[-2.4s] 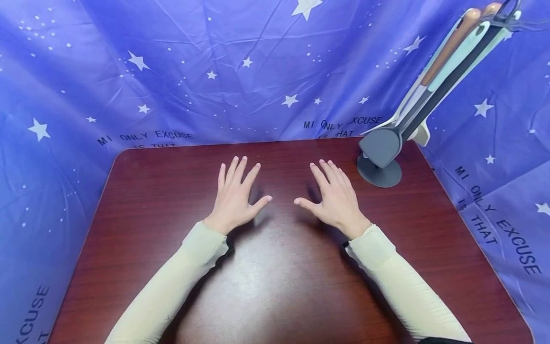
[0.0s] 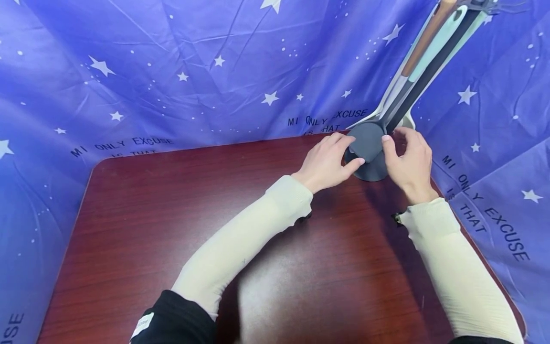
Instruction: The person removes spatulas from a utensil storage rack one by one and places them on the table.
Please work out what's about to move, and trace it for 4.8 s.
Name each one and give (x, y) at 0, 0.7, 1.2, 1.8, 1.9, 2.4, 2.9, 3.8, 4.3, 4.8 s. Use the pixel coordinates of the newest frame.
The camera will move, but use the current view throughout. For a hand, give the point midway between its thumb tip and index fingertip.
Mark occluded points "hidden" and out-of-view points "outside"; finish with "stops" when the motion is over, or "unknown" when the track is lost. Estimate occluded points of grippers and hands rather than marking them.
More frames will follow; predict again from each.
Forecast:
dark grey utensil rack: (407, 104) (408, 102) (409, 101) (408, 102) (409, 101) (410, 100) (409, 102) (402, 102) (399, 104) (396, 106)
grey spatula with mint handle: (401, 96) (402, 95) (403, 94) (401, 96) (402, 96) (403, 95) (403, 96) (396, 98) (393, 98) (390, 100)
left hand: (366, 149) (387, 129) (393, 120) (395, 118) (396, 117) (396, 117) (396, 119) (390, 121) (384, 122) (381, 124)
right hand: (399, 133) (409, 122) (410, 117) (407, 114) (408, 115) (408, 115) (408, 116) (401, 119) (398, 119) (395, 121)

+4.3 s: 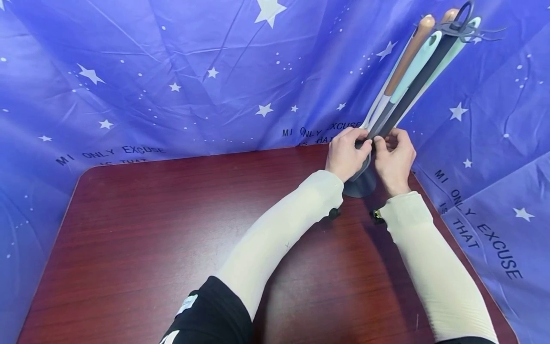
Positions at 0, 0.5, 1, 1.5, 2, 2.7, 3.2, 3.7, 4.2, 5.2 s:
dark grey utensil rack: (393, 119) (389, 121) (386, 123) (382, 125) (378, 127) (372, 128) (369, 129) (364, 131) (359, 132) (349, 133)
grey spatula with mint handle: (387, 114) (383, 115) (378, 117) (374, 118) (369, 120) (362, 122) (358, 123) (353, 126) (348, 126) (337, 129)
left hand: (378, 137) (375, 139) (370, 140) (366, 143) (362, 145) (355, 147) (351, 149) (345, 150) (342, 152) (332, 154)
right hand: (392, 134) (389, 136) (385, 137) (381, 139) (376, 142) (371, 145) (368, 146) (363, 148) (359, 149) (347, 150)

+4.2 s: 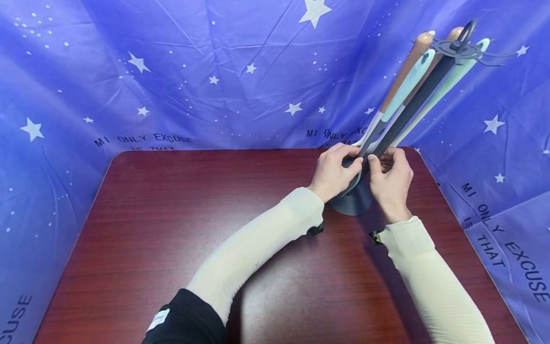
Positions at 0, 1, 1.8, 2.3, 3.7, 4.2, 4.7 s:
dark grey utensil rack: (389, 137) (378, 137) (370, 137) (367, 137) (354, 138) (351, 138) (346, 138)
grey spatula with mint handle: (378, 130) (367, 131) (358, 132) (353, 132) (338, 135) (334, 135) (329, 135)
left hand: (370, 155) (360, 156) (351, 157) (347, 157) (335, 160) (332, 160) (328, 159)
right hand: (386, 153) (375, 154) (367, 155) (363, 155) (351, 157) (348, 158) (343, 158)

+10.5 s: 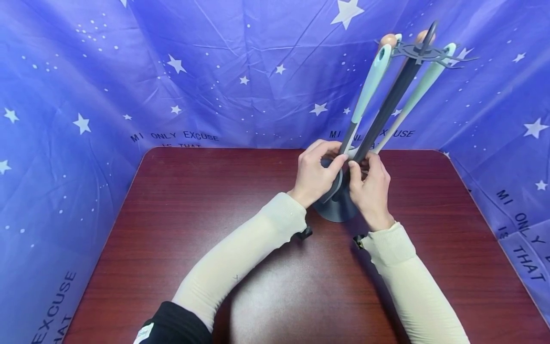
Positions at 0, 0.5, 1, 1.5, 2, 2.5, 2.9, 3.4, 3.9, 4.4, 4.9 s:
grey spatula with mint handle: (350, 132) (339, 135) (327, 143) (310, 149) (293, 157) (279, 163) (265, 166) (248, 168) (228, 170) (204, 172) (186, 174)
left hand: (353, 150) (344, 152) (333, 158) (316, 164) (299, 171) (285, 178) (271, 181) (256, 184) (236, 185) (213, 186) (196, 189)

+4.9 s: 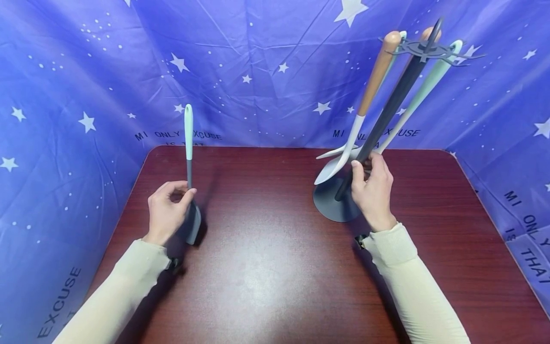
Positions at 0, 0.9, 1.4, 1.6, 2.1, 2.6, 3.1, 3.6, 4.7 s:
grey spatula with mint handle: (189, 173) (164, 178) (157, 181) (155, 182) (152, 181) (149, 185) (150, 189) (147, 191) (149, 194)
left hand: (198, 188) (172, 192) (163, 195) (162, 195) (157, 195) (155, 200) (153, 204) (151, 206) (150, 208)

